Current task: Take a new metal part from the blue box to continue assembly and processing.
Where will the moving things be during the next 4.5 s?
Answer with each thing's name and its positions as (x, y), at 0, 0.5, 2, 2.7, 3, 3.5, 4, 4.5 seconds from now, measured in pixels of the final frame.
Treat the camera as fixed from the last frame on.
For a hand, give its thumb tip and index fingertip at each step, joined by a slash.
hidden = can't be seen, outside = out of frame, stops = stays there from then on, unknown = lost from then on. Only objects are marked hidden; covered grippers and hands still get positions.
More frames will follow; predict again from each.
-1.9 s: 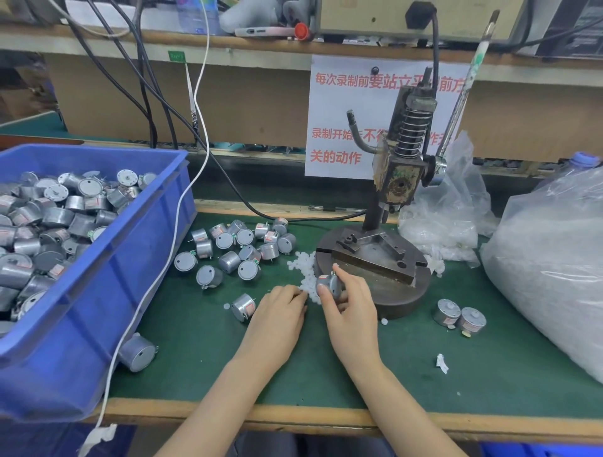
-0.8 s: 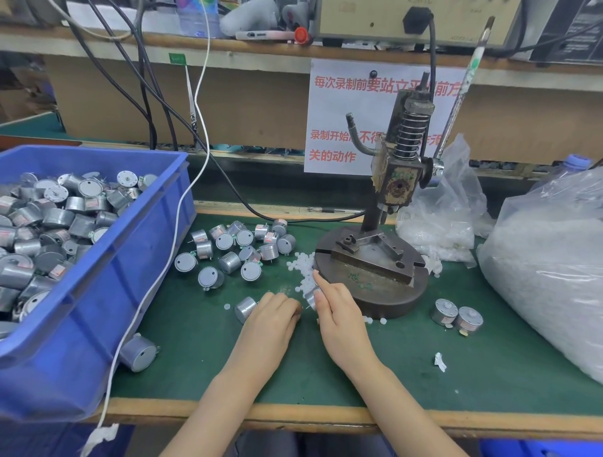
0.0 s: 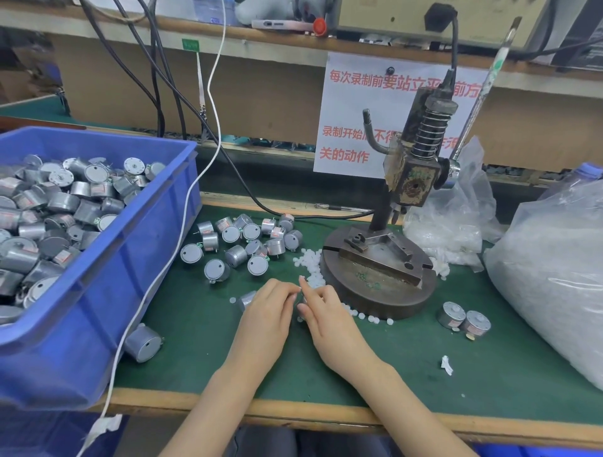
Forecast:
small silver cylindrical motor: (302, 309) hidden (391, 246) (386, 243) stops
metal press lever with green tape: (484, 92) (484, 92) (484, 92) (484, 92) (487, 90) (542, 139) (500, 83) (486, 91)
left hand: (291, 295)/(299, 293) (289, 288)/(295, 277) (287, 296)/(296, 294) (285, 305)/(294, 306) (285, 310)/(293, 311) (286, 308)/(294, 312) (289, 312)/(296, 317) (313, 315)/(317, 292)
right hand: (297, 304)/(296, 271) (290, 307)/(291, 291) (377, 247)/(391, 240) (447, 192)/(440, 169) (472, 103)/(468, 103) (517, 125)/(497, 148) (469, 113)/(483, 105) (384, 246)/(407, 233)

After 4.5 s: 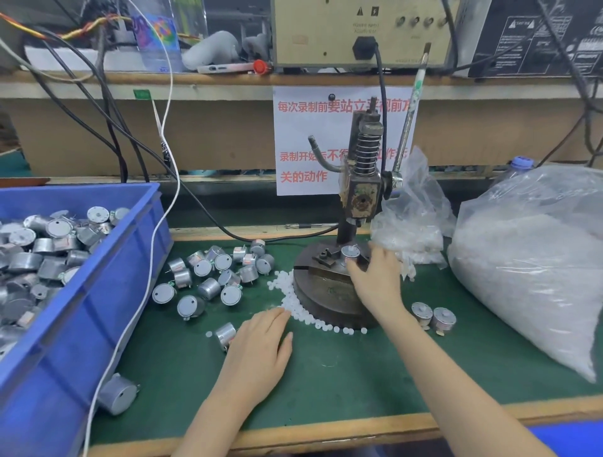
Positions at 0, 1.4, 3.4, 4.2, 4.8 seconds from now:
small silver cylindrical motor: (351, 253) hidden (397, 324) stops
small silver cylindrical motor: (225, 335) (225, 335) (270, 288) (288, 323) (288, 323)
left hand: (290, 336)/(291, 313) (299, 332)/(294, 300) (279, 339)/(283, 339) (261, 328)/(279, 326) (260, 328)/(275, 331)
right hand: (350, 258)/(371, 242) (379, 339)/(384, 310) (255, 290)/(260, 266) (283, 318)/(281, 291) (282, 320)/(279, 291)

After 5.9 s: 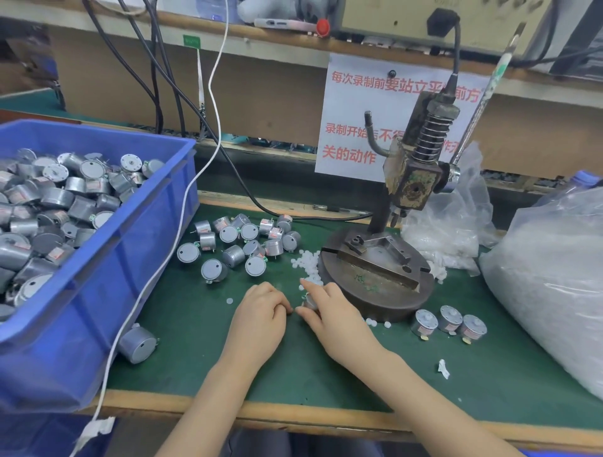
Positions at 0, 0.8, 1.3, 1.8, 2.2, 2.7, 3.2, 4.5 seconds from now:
small silver cylindrical motor: (311, 301) (382, 254) (385, 246) (384, 245) (384, 246) (384, 246) (384, 246) (416, 320)
metal press lever with green tape: (488, 95) (488, 95) (488, 95) (488, 95) (487, 99) (549, 120) (537, 104) (487, 97)
right hand: (297, 301)/(299, 271) (370, 252)/(379, 239) (370, 244)/(389, 240) (386, 240)/(418, 218) (494, 98)/(482, 97) (550, 98)/(552, 101) (535, 97)/(543, 70) (395, 318)/(408, 316)

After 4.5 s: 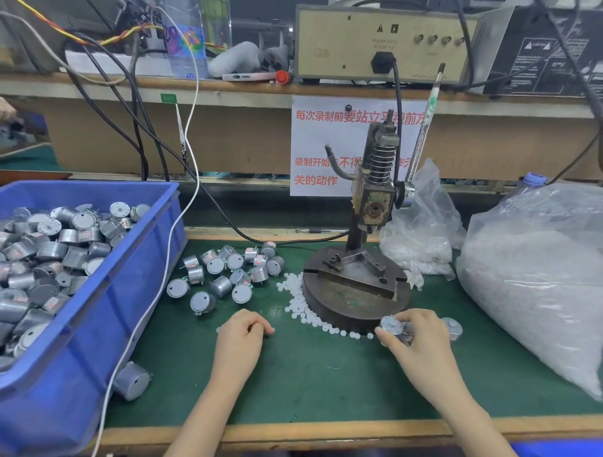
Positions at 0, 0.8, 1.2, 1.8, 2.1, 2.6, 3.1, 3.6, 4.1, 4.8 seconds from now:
small silver cylindrical motor: (242, 293) (242, 293) (253, 293) (309, 322) (325, 312) (332, 309) (306, 324) (294, 327) hidden hidden
left hand: (253, 326)/(272, 334) (248, 309)/(234, 286) (255, 299)/(247, 279) (307, 327)/(316, 301) (300, 325)/(296, 292) (303, 325)/(298, 322) (284, 324)/(286, 331) (254, 318)/(267, 324) (252, 319)/(267, 322) (249, 306)/(253, 319)
right hand: (376, 329)/(387, 325) (318, 331)/(314, 308) (315, 323)/(308, 319) (287, 332)/(299, 293) (307, 312)/(315, 290) (321, 304)/(324, 287) (303, 313)/(296, 287) (290, 317)/(279, 295) (284, 322)/(276, 295) (281, 323)/(276, 294)

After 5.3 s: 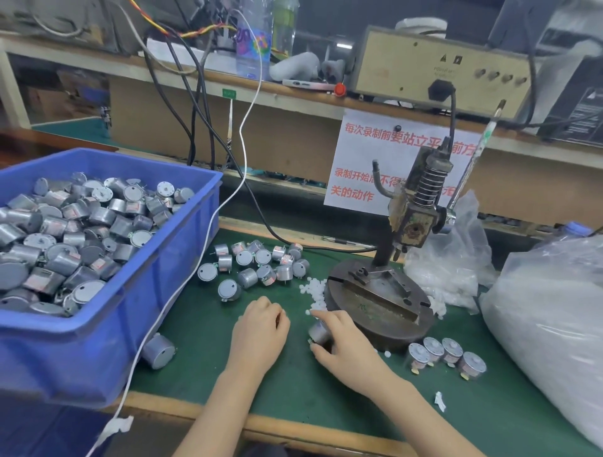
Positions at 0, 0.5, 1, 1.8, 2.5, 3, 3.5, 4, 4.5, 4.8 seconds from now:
small silver cylindrical motor: (320, 333) (347, 308) (375, 282) (390, 274) (391, 277) (391, 277) (391, 277) (391, 277) (391, 276) (393, 285)
metal press lever with green tape: (478, 154) (478, 154) (478, 154) (478, 154) (483, 153) (531, 177) (531, 199) (523, 164) (479, 155) (479, 155)
right hand: (309, 341)/(304, 308) (346, 376)/(323, 348) (362, 290)/(365, 271) (371, 275)/(397, 257) (467, 168)/(469, 159) (521, 166)/(525, 169) (513, 193)/(522, 192) (499, 186)/(512, 159) (381, 271)/(386, 264) (378, 284)/(389, 274)

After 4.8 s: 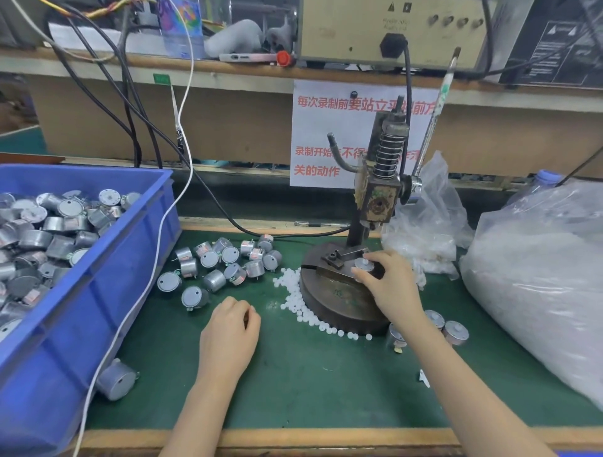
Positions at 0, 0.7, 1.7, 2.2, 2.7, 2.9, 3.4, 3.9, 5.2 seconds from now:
small silver cylindrical motor: (364, 267) (393, 338) (411, 330) stops
small silver cylindrical motor: (194, 298) (194, 298) (200, 297) (290, 310) (304, 323) (330, 314) (332, 313) (331, 315) (328, 318)
left hand: (248, 304)/(246, 319) (232, 314)/(234, 316) (220, 309)/(198, 292) (301, 318)/(296, 276) (307, 337)/(310, 292) (285, 325)/(292, 303) (299, 327)/(303, 319) (304, 329)/(298, 330) (302, 332)/(287, 329)
right hand: (353, 266)/(363, 253) (383, 359)/(388, 335) (335, 317)/(324, 318) (307, 335)/(304, 300) (307, 343)/(300, 313) (308, 322)/(324, 299) (311, 317)/(323, 293) (314, 315)/(322, 296) (312, 317)/(319, 298)

